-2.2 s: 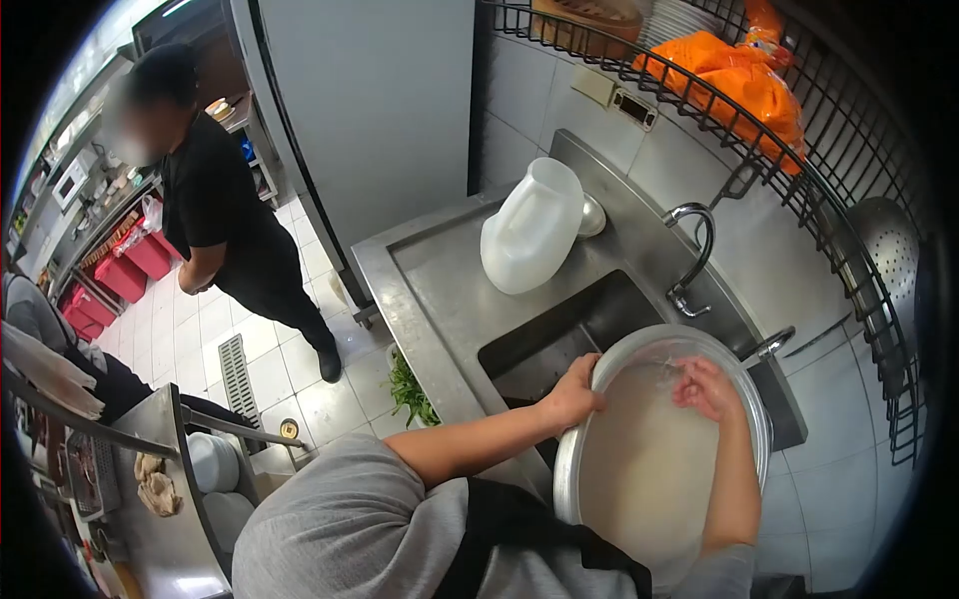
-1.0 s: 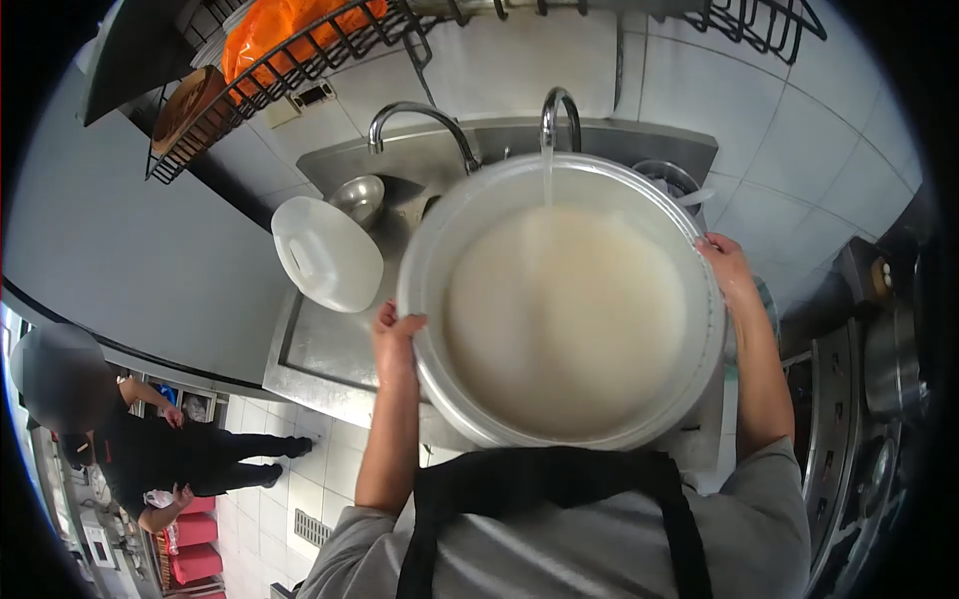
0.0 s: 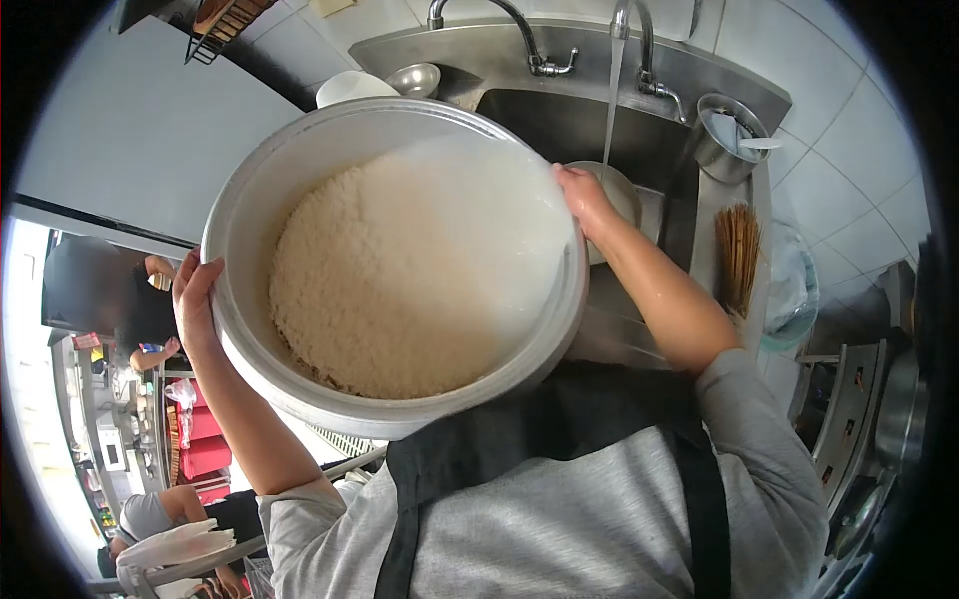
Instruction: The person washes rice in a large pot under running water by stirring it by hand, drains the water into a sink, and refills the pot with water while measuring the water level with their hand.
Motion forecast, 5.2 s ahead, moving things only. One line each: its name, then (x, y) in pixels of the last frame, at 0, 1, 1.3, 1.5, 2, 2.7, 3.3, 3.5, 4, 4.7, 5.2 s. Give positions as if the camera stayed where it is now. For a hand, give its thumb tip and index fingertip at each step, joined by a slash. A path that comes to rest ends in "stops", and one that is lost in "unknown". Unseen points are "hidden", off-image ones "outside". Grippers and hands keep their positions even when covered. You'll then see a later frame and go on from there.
left hand: (211, 262)/(217, 247) (213, 241)/(215, 228) (211, 237)/(215, 220) (215, 234)/(216, 219) (216, 228)/(216, 213) (217, 216)/(217, 202) (218, 208)/(220, 195) stops
right hand: (552, 165)/(544, 177) (563, 171)/(548, 189) (562, 174)/(547, 191) (564, 172)/(550, 192) (563, 170)/(549, 192) (570, 175)/(559, 196) (566, 180)/(552, 181) stops

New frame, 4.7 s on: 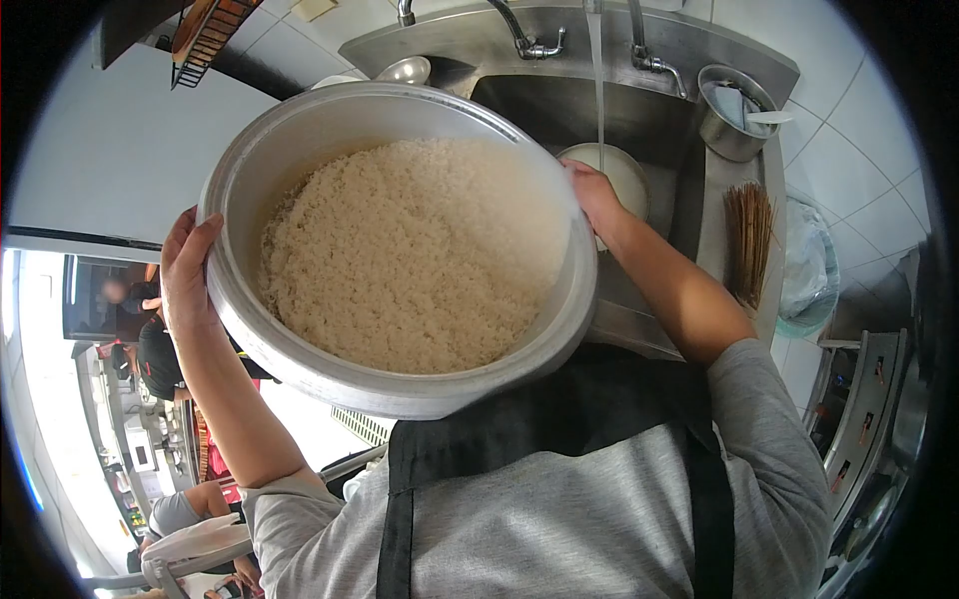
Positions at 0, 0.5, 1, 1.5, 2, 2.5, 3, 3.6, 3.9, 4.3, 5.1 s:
large metal pot of rice: (397, 249) (397, 248) (397, 250) (404, 242) (569, 190) (629, 191) (618, 186) (625, 203) (634, 210) (643, 211) (652, 218)
left hand: (211, 216)/(214, 204) (212, 220)/(215, 206) (210, 221)/(215, 204) (216, 219)/(218, 201) (407, 152)/(405, 140) (501, 146)/(487, 136) (495, 162)/(472, 145) (500, 177)/(470, 148) (493, 171)/(465, 144) (500, 169)/(469, 145) (556, 203)/(557, 175)
right hand: (563, 166)/(548, 164) (564, 168)/(552, 162) (569, 169)/(553, 165) (594, 161)/(585, 162) (799, 161)/(769, 156) (782, 195)/(803, 180) (572, 49)/(560, 58) (679, 145)/(675, 139) (671, 128)/(653, 115) (584, 178)/(555, 167) (597, 217)/(582, 200)

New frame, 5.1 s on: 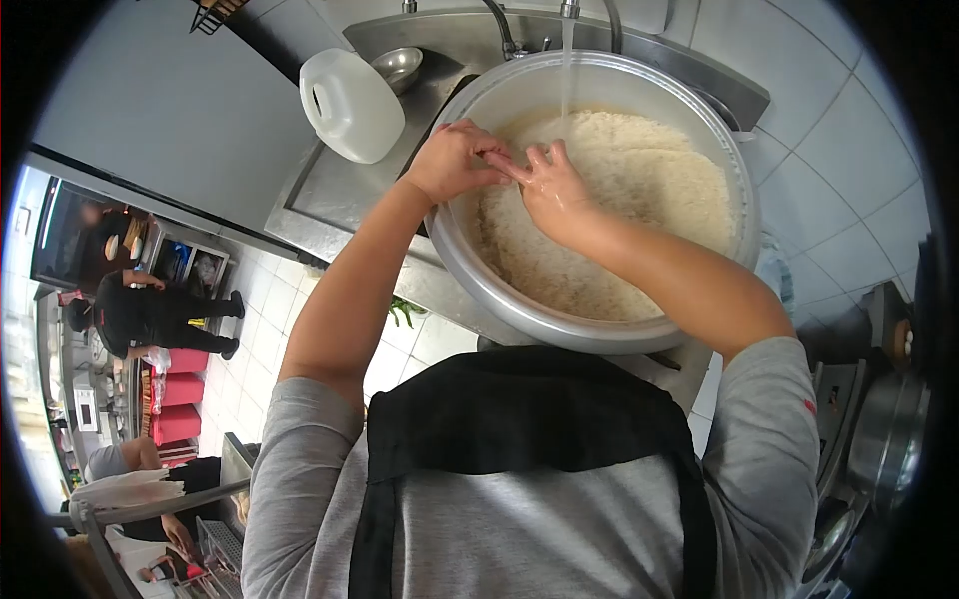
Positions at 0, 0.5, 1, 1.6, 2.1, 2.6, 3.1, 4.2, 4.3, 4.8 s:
large metal pot of rice: (592, 202) (595, 203) (590, 202) (579, 205) (575, 204) (573, 195) (556, 181) (521, 166) (529, 169) (518, 170)
left hand: (501, 180)/(505, 155) (500, 182)/(503, 155) (490, 167)/(498, 117) (496, 171)/(518, 148) (493, 178)/(520, 150) (456, 159)/(435, 117) (452, 156)/(444, 131) (447, 158)/(438, 125) stops
right hand: (541, 200)/(529, 184) (540, 204)/(528, 187) (547, 191)/(540, 178) (539, 186)/(537, 177) (541, 189)/(541, 181) (583, 131)/(586, 127) (592, 59)/(583, 62) (612, 114)/(621, 107) (643, 145)/(651, 133) (581, 200)/(571, 227)

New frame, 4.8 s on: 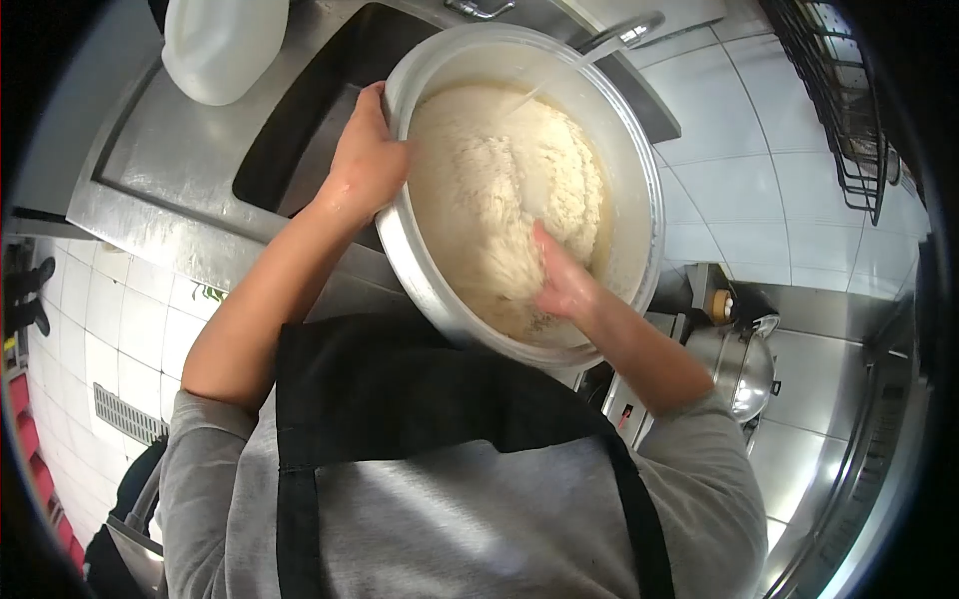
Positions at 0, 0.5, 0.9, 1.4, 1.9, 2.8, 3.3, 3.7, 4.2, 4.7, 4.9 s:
large metal pot of rice: (518, 195) (515, 190) (518, 190) (518, 188) (516, 182) (519, 191) (526, 183) (531, 189) stops
right hand: (538, 218)/(502, 231) (514, 104)/(524, 106) (490, 274)/(465, 227) (502, 114)/(500, 109) (519, 132)/(516, 127) (514, 237)/(491, 243) (433, 101)/(436, 100) (524, 311)/(501, 294) (424, 199)/(410, 158) (516, 200)/(542, 159) (438, 250)/(435, 190)

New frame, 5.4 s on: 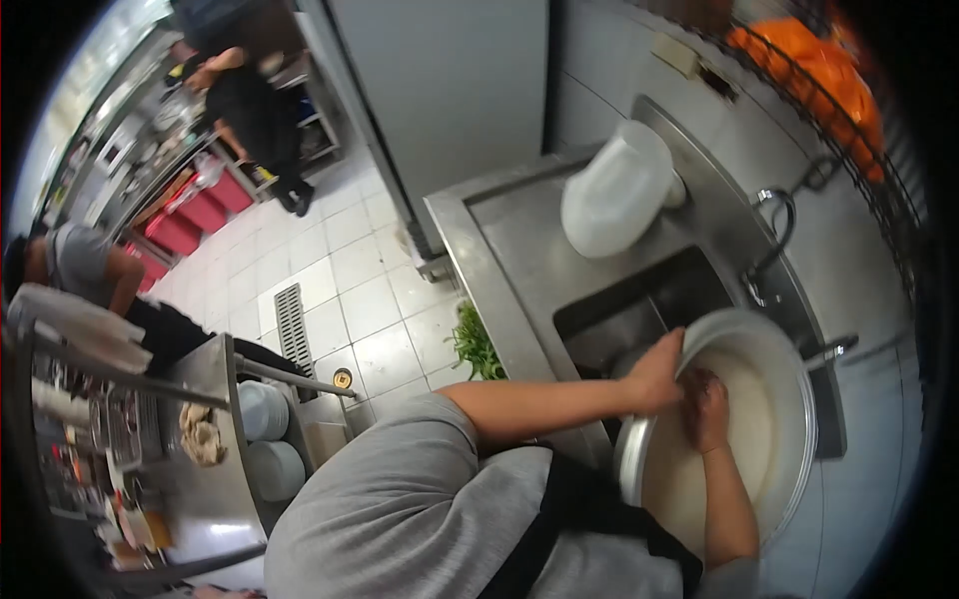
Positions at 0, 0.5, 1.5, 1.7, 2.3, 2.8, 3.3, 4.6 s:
left hand: (679, 386)/(678, 328) (676, 387)/(678, 329) (668, 391)/(663, 337) (670, 397)/(675, 345) (671, 392)/(673, 338) (668, 397)/(673, 345) (673, 399)/(678, 346) (673, 402)/(679, 350)
right hand: (684, 401)/(688, 380) (714, 495)/(735, 462) (773, 392)/(764, 387) (777, 405)/(778, 414) (664, 518)/(660, 494) (681, 412)/(704, 392) (670, 438)/(697, 407) (784, 440)/(780, 431)

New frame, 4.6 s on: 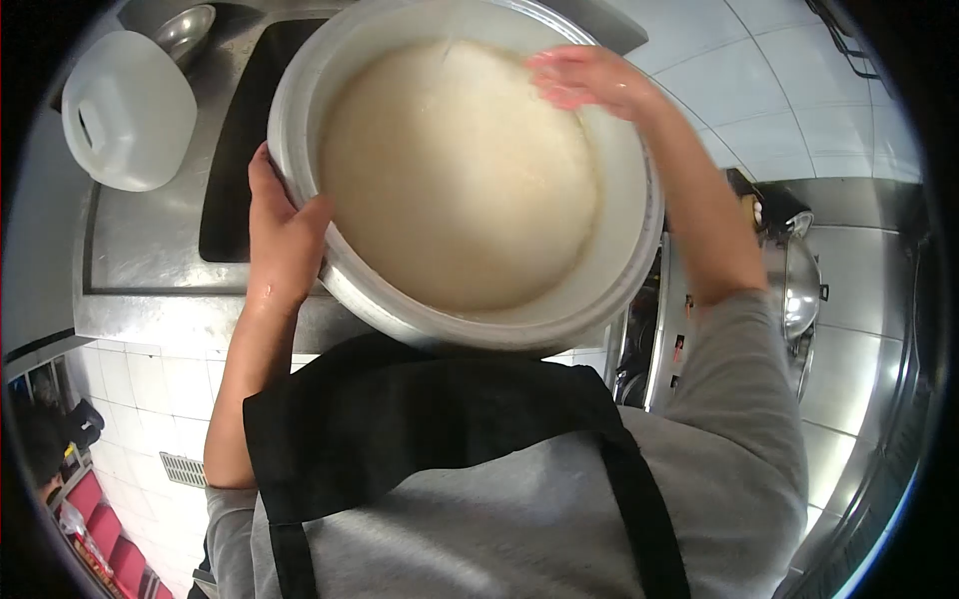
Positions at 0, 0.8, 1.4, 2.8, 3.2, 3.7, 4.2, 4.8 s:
large metal pot of rice: (466, 168) (464, 171) (455, 181) (463, 181) (484, 179) (501, 177) (487, 158) (444, 144)
right hand: (550, 68)/(534, 64) (552, 88)/(534, 105) (586, 209)/(603, 240) (465, 217)/(452, 197) (422, 141)/(446, 154) (424, 155)/(425, 154) (418, 174)/(445, 157) (415, 169)/(429, 153)

